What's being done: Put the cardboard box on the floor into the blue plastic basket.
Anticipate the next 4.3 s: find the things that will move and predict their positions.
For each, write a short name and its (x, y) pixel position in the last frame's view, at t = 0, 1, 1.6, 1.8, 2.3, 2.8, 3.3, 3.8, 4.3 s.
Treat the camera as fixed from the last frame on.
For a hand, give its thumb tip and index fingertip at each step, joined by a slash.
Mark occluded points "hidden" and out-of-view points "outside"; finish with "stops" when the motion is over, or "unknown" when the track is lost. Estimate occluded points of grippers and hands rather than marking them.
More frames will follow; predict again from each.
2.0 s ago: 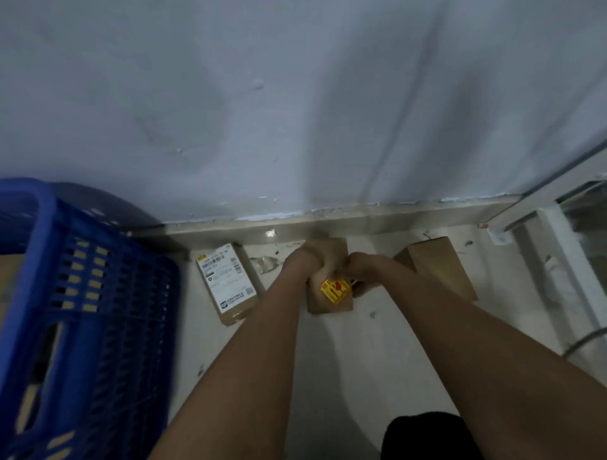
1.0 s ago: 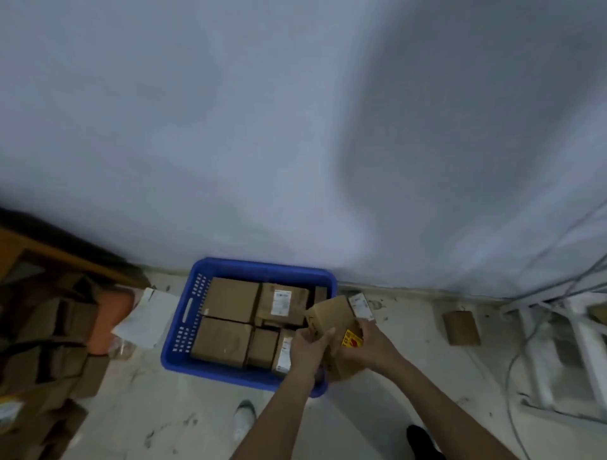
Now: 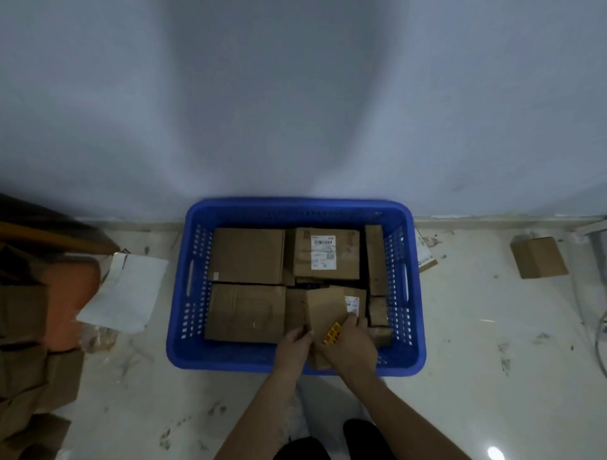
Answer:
small cardboard box with yellow sticker: (327, 321) (319, 318) stops
small cardboard box with white shipping label: (424, 252) (424, 252) (424, 252) (424, 252) (424, 252) (424, 252) (418, 250) (487, 285) (491, 327)
left hand: (312, 332)/(311, 328) (315, 334)/(313, 320) (307, 328)/(296, 314) (333, 312)/(324, 300) (460, 303)/(453, 297) (472, 283)/(457, 278) (417, 267)/(412, 266) (491, 311)/(485, 302) (485, 360)/(467, 342)
right hand: (311, 331)/(348, 314) (325, 326)/(326, 327) (344, 330)/(355, 319) (372, 313)/(382, 302) (488, 290)/(491, 283) (498, 281)/(494, 275) (435, 265)/(440, 253) (498, 291)/(496, 286) (502, 328)/(506, 309)

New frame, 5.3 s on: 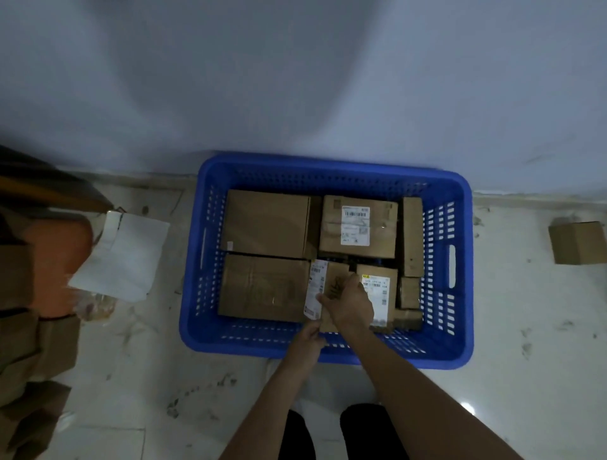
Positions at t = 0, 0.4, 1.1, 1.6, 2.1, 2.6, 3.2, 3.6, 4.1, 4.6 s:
plain brown cardboard box: (578, 243) (578, 243) (578, 243) (578, 243) (578, 243) (578, 243) (578, 243) (577, 242) (550, 236) outside
left hand: (320, 341)/(326, 325) (305, 345)/(309, 331) (308, 344)/(307, 331) (472, 360)/(450, 328) outside outside outside outside (592, 239)/(572, 237) outside
right hand: (318, 295)/(346, 284) (315, 297)/(339, 284) (336, 327)/(357, 322) (564, 386)/(566, 339) outside outside outside outside (589, 248)/outside outside

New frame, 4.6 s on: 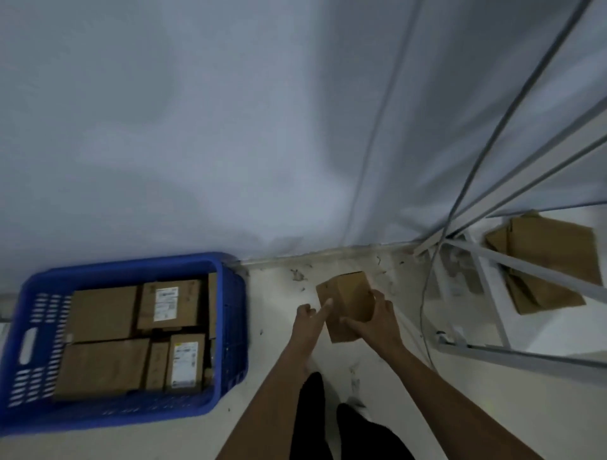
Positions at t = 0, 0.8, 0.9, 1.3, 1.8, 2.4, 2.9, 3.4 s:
plain brown cardboard box: (346, 305) (124, 414) (79, 446) outside outside (78, 399) (204, 372) (228, 367)
left hand: (332, 299)/(310, 307) outside outside outside outside outside/(16, 401) (149, 382)/(158, 368) (186, 376)/(190, 367)
right hand: (340, 320)/(370, 291) outside outside outside outside (7, 423)/(33, 404) (175, 381)/(197, 371) (204, 378)/(222, 369)

